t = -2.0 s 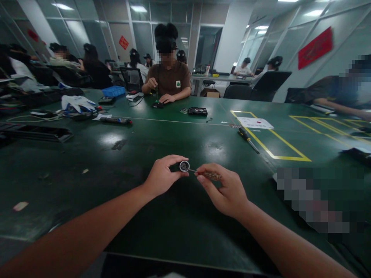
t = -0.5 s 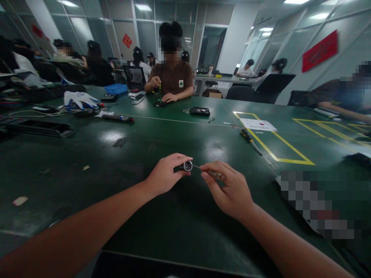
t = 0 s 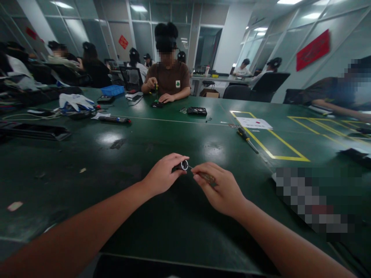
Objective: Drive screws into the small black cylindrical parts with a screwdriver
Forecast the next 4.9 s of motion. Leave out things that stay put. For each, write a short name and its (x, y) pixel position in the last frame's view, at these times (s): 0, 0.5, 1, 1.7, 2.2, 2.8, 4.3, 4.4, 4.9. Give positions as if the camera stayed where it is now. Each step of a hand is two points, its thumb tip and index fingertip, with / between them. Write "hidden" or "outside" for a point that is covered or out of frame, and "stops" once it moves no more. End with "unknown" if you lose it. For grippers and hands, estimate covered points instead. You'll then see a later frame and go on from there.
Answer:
small screwdriver with translucent amber handle: (204, 176) (205, 174) (207, 172) (205, 175) (206, 175) (204, 175) (204, 174) (205, 173) (200, 183)
left hand: (184, 169)/(191, 159) (185, 173)/(187, 163) (184, 166)/(189, 160) (182, 169)/(184, 161) (183, 171)/(186, 165) (184, 173)/(184, 166) stops
right hand: (197, 175)/(191, 172) (197, 174)/(192, 172) (198, 173)/(193, 172) (199, 176)/(193, 176) (199, 174)/(192, 174) (196, 178)/(189, 177) (197, 174)/(193, 175) (199, 173)/(194, 174) (195, 184)/(186, 182)

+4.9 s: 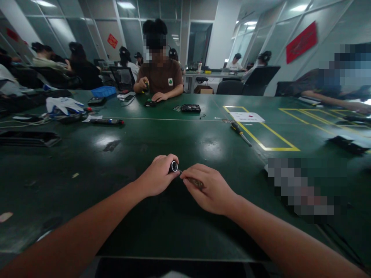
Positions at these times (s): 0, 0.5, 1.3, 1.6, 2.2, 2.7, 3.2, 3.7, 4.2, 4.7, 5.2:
small black cylindrical part with silver rim: (174, 166) (173, 165) (173, 166) (172, 167) (172, 166) (172, 167) (171, 164) (170, 164) (169, 164) (169, 165) (166, 162)
small screwdriver with translucent amber handle: (192, 180) (194, 176) (193, 181) (196, 168) (193, 178) (194, 173) (201, 161) (188, 180) (195, 172) (188, 182) (189, 176)
left hand: (179, 172)/(179, 166) (178, 169)/(178, 164) (179, 172)/(179, 166) (176, 172)/(177, 167) (177, 170)/(176, 165) (176, 171)/(176, 166) (176, 170)/(175, 164) (174, 169)/(174, 162) (172, 170)/(171, 160) (173, 170)/(172, 160) (169, 166)/(170, 157)
right hand: (188, 181)/(179, 180) (188, 177)/(181, 176) (188, 182)/(179, 180) (189, 169)/(185, 169) (187, 179)/(178, 177) (186, 174)/(181, 173) (194, 162)/(191, 161) (184, 183)/(172, 177) (189, 175)/(181, 171) (184, 184)/(173, 181) (187, 178)/(178, 174)

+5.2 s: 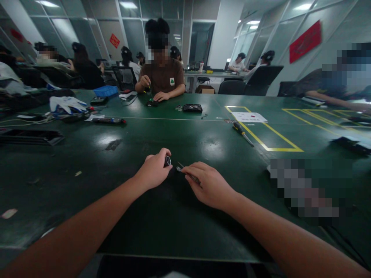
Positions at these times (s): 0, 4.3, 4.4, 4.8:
small black cylindrical part with silver rim: (168, 161) hidden (68, 147) (187, 158)
small screwdriver with translucent amber handle: (191, 175) (204, 161) (205, 158) (219, 158)
right hand: (189, 177)/(180, 172) (198, 162)/(195, 158) (199, 159)/(200, 157) (211, 155)/(212, 160)

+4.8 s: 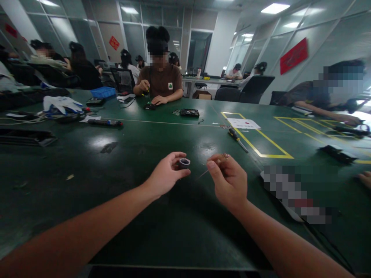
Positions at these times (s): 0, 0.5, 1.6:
small screwdriver with translucent amber handle: (214, 165) (213, 170) (205, 173)
right hand: (208, 162)/(208, 166) (206, 170)/(205, 167) (198, 175)/(196, 174)

